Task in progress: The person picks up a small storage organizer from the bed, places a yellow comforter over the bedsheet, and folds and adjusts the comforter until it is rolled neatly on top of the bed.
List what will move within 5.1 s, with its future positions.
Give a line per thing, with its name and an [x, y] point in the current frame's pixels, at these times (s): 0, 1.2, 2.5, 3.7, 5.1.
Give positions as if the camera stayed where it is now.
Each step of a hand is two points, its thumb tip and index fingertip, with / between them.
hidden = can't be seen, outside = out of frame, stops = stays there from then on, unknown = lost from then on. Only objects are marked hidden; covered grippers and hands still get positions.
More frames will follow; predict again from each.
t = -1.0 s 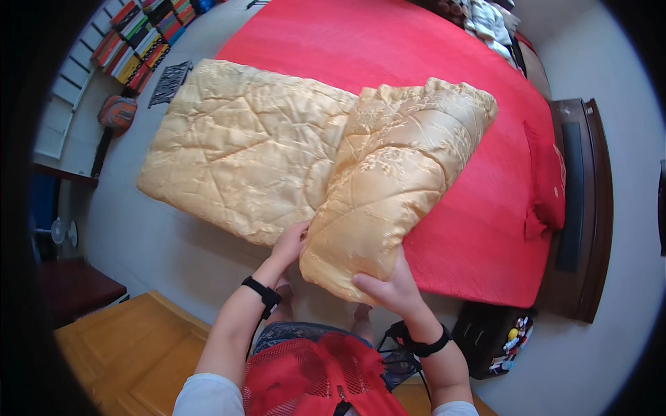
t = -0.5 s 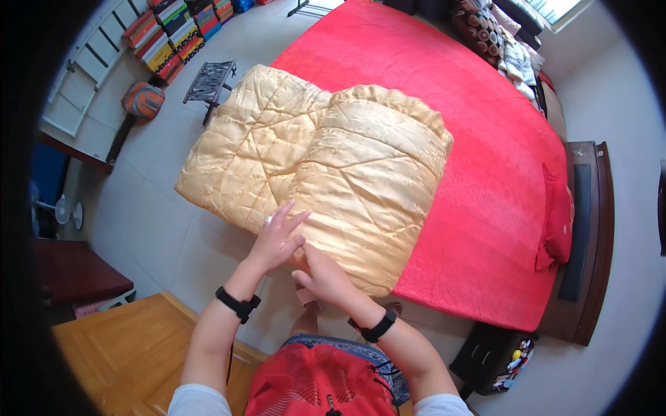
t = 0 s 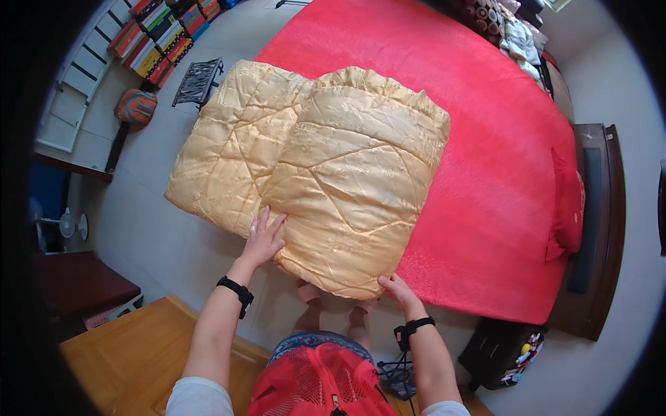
yellow satin comforter: [317, 179] [376, 192] [321, 168] [333, 156] [339, 150]
left hand: [283, 244]/[284, 216] [361, 255]/[365, 235] [266, 205]/[286, 166] [279, 188]/[310, 150] [288, 142]/[295, 152]
right hand: [380, 275]/[384, 266] [438, 285]/[442, 256] [341, 278]/[367, 226] [353, 256]/[368, 225] [228, 167]/[240, 167]

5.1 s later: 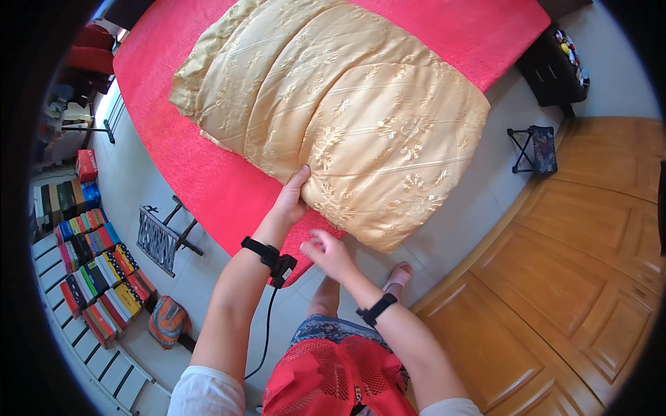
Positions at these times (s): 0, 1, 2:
left hand: [306, 165]/[317, 164] [263, 152]/[278, 145] [251, 132]/[257, 131]
right hand: [307, 245]/[310, 232] [372, 212]/[358, 192] [399, 182]/[414, 173]

